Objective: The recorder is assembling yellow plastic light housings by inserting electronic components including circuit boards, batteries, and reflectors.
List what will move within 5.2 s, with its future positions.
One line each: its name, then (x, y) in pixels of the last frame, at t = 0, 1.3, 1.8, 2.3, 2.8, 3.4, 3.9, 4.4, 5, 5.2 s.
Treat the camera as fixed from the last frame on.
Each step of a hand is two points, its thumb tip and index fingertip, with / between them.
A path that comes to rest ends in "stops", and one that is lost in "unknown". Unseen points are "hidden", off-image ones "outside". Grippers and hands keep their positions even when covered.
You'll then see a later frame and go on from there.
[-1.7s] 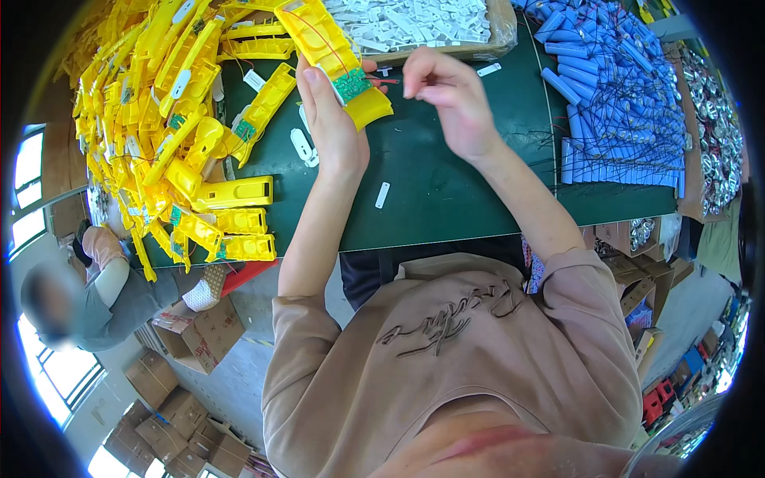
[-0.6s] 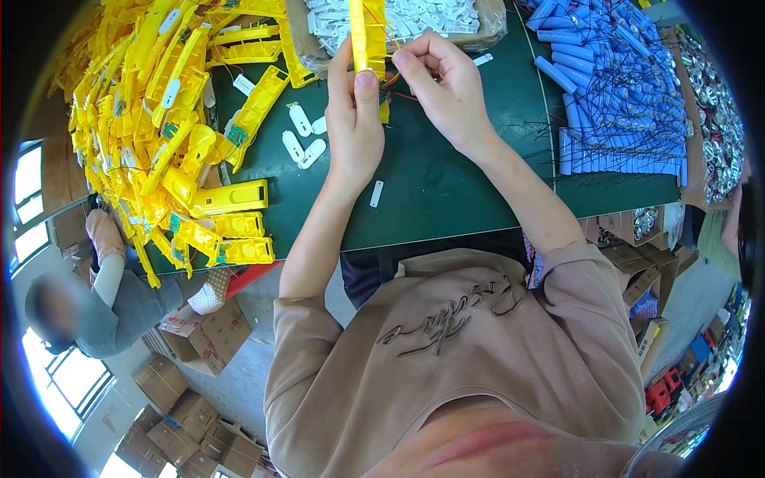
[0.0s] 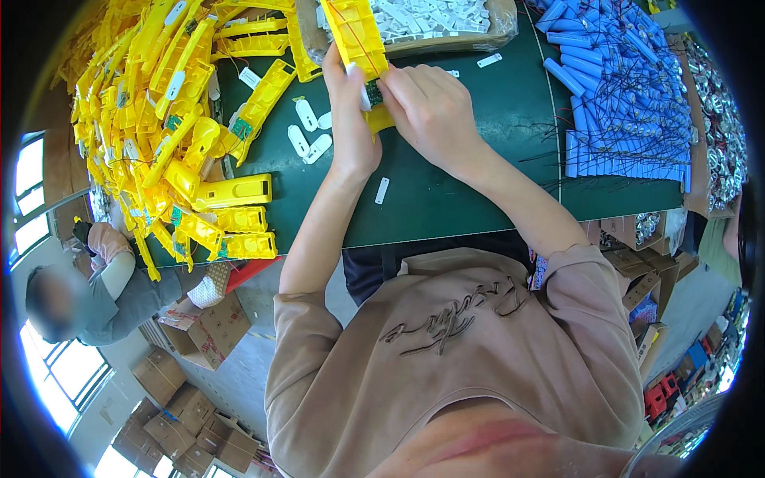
yellow light housing with circuit board: (360, 54) (352, 49) (386, 50) (404, 53) (416, 62) (425, 67) (415, 62) (402, 56) (398, 56) (397, 52)
small white plastic strip: hidden (389, 15) (412, 33) outside outside outside outside outside hidden hidden
blue battery with wires: hidden hidden hidden hidden hidden hidden (531, 74) (516, 72) (497, 108) (501, 75)
left hand: (346, 68)/(344, 40) (363, 67)/(342, 31) (399, 86)/(373, 30) (408, 93)/(391, 39) (417, 99)/(407, 44) (422, 96)/(424, 52) (415, 88)/(414, 47) (408, 81)/(401, 42) (403, 78)/(394, 38) (402, 78)/(390, 37)
right hand: (387, 92)/(394, 90) (412, 22)/(411, 14) (437, 35)/(426, 26) (437, 4)/outside (438, 1)/outside (553, 62)/(556, 61) (532, 75)/(531, 60) (525, 73)/(525, 62) (508, 119)/(490, 89) (502, 84)/(486, 41)

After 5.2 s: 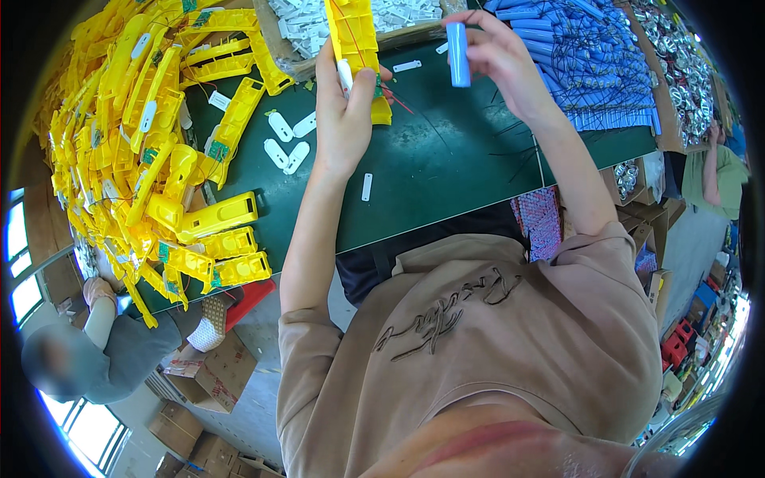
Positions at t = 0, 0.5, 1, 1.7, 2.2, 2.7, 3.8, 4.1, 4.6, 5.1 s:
yellow light housing with circuit board: (357, 50) (373, 57) (365, 55) (366, 61) outside outside outside outside outside hidden
blue battery with wires: (458, 55) (389, 44) (379, 46) (373, 45) outside hidden hidden hidden hidden hidden
yellow light housing with circuit board: hidden hidden hidden hidden hidden hidden hidden hidden (207, 20) outside
left hand: (366, 73)/(349, 38) (385, 81)/(357, 39) (385, 82)/(355, 41) (377, 83)/(368, 47) (372, 79)/(344, 47) (408, 103)/(401, 70) (241, 93)/(243, 61) (220, 52)/(226, 26) (182, 22)/(164, 11) outside
right hand: (460, 62)/(438, 27) (385, 29)/(389, 16) (378, 33)/outside (368, 40)/outside outside outside outside outside outside outside

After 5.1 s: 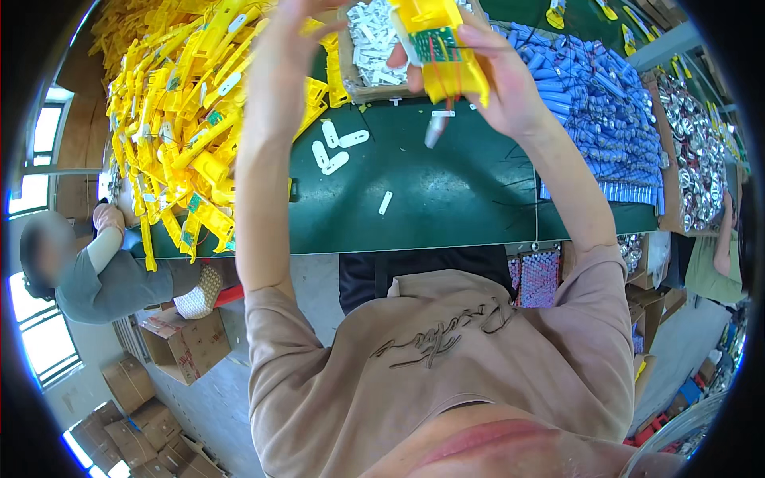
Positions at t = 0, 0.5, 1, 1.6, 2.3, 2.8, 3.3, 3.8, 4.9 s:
yellow light housing with circuit board: (439, 42) (339, 36) (401, 74) (432, 99) (424, 102) (412, 89) (403, 81) (394, 81) (390, 76)
left hand: outside (306, 42)/(335, 17) (387, 85)/(399, 82) (429, 117)/(421, 110) (395, 95)/(413, 99) (391, 91)/(413, 84) (393, 94)/(394, 79) (386, 94)/(390, 74) (397, 97)/(391, 72)
right hand: (458, 23)/(402, 20) (447, 127)/(424, 124) (471, 65)/(443, 70) (472, 65)/(463, 89) (442, 87)/(431, 65) (456, 79)/(451, 64) (420, 99)/(422, 99) (408, 109)/(413, 106) (561, 151)/(549, 135)

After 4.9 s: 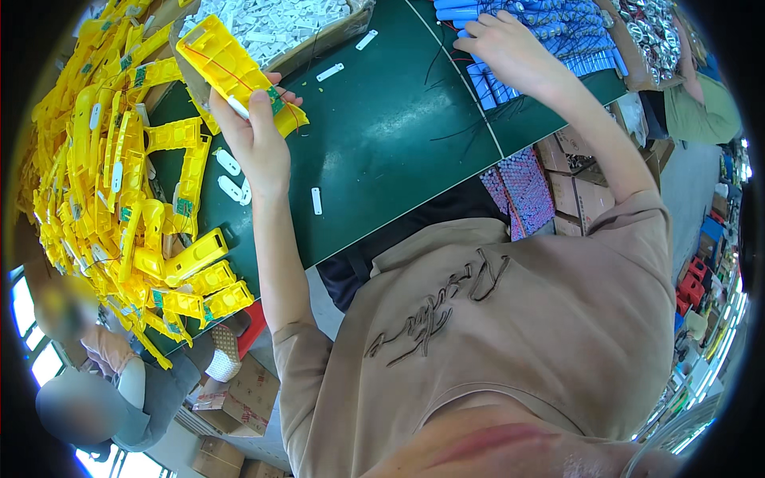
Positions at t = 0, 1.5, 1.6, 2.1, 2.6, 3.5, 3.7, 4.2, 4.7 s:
yellow light housing with circuit board: (239, 75) (264, 80) (264, 81) (277, 79) (260, 83) (192, 95) (197, 94) (196, 87) (246, 77)
blue battery with wires: hidden (302, 63) (303, 64) (305, 50) (286, 60) (240, 71) (243, 68) (264, 69) (300, 62)
left hand: (258, 91)/(239, 69) (314, 89)/(288, 57) (313, 89)/(290, 58) (322, 94)/(301, 62) (307, 92)/(297, 67) (256, 94)/(258, 77) (260, 91)/(262, 74) (279, 97)/(260, 72) (310, 97)/(290, 66)
right hand: (484, 47)/(461, 36) (303, 59)/(302, 43) (300, 61)/(300, 44) (297, 51)/(301, 33) (275, 59)/(254, 11) outside outside (296, 6)/outside (289, 8)/outside

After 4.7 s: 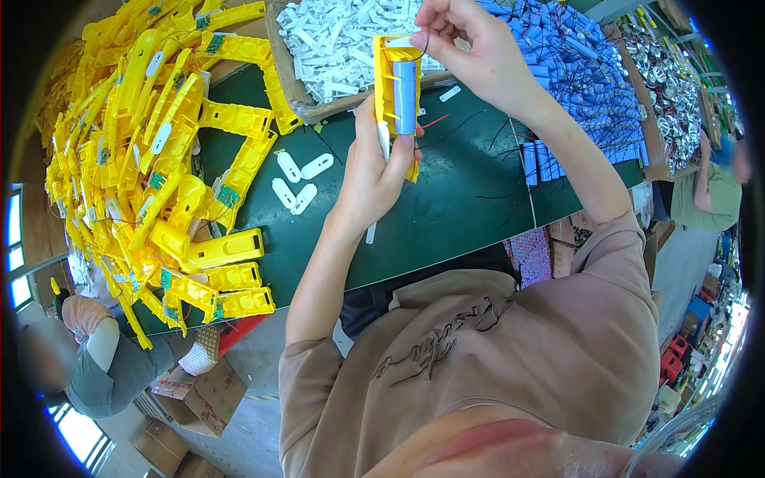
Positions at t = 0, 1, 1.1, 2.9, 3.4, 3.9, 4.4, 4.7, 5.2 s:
yellow light housing with circuit board: (397, 102) (403, 117) (403, 117) outside outside hidden hidden hidden hidden
yellow light housing with circuit board: (279, 100) (279, 100) (279, 100) (279, 100) (251, 82) (197, 61) (164, 52) (164, 52) hidden
yellow light housing with circuit board: (220, 249) (220, 249) (220, 249) (220, 249) (220, 249) (220, 249) (220, 249) (211, 256) (174, 209)
left hand: (406, 133)/(393, 96) (408, 130)/(400, 97) (407, 129)/(400, 96) (104, 103)/(91, 100) (74, 252)/(62, 257) (93, 191)/(70, 166) (83, 259)/(72, 259) (104, 255)/(90, 255) (128, 227)/(116, 193)
right hand: (419, 44)/(416, 29) (395, 99)/(382, 37) (394, 98)/(381, 39) outside (272, 138)/(253, 135) (199, 55)/(181, 60) (221, 228)/(199, 213) (263, 250)/(228, 241) (191, 177)/(186, 160)

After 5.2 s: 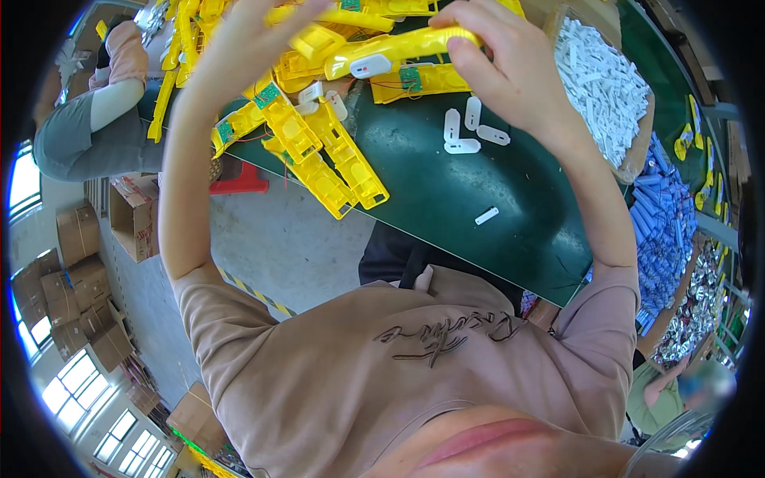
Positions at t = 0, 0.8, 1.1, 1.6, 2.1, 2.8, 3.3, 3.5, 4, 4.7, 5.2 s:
yellow light housing with circuit board: (400, 50) (478, 41) (510, 41) (531, 77) (579, 168) (593, 189) (596, 164) (595, 155) (603, 145) (588, 136) (597, 146)
left hand: (326, 9)/outside outside outside (506, 42)/(548, 50) (563, 172)/(559, 164) (581, 180)/(585, 167) (585, 172)/(589, 144) (587, 165)/(588, 136) (593, 142)/(597, 131) (582, 147)/(587, 129) (587, 154)/(596, 139)
right hand: (455, 50)/(452, 32) (643, 64)/(637, 34) (520, 98)/(504, 67) (688, 271)/(690, 226) (622, 176)/(606, 185) (618, 186)/(613, 154) (606, 176)/(600, 173) (598, 169)/(590, 165) (590, 171)/(598, 177) (607, 238)/(603, 225) (587, 248)/(595, 241)

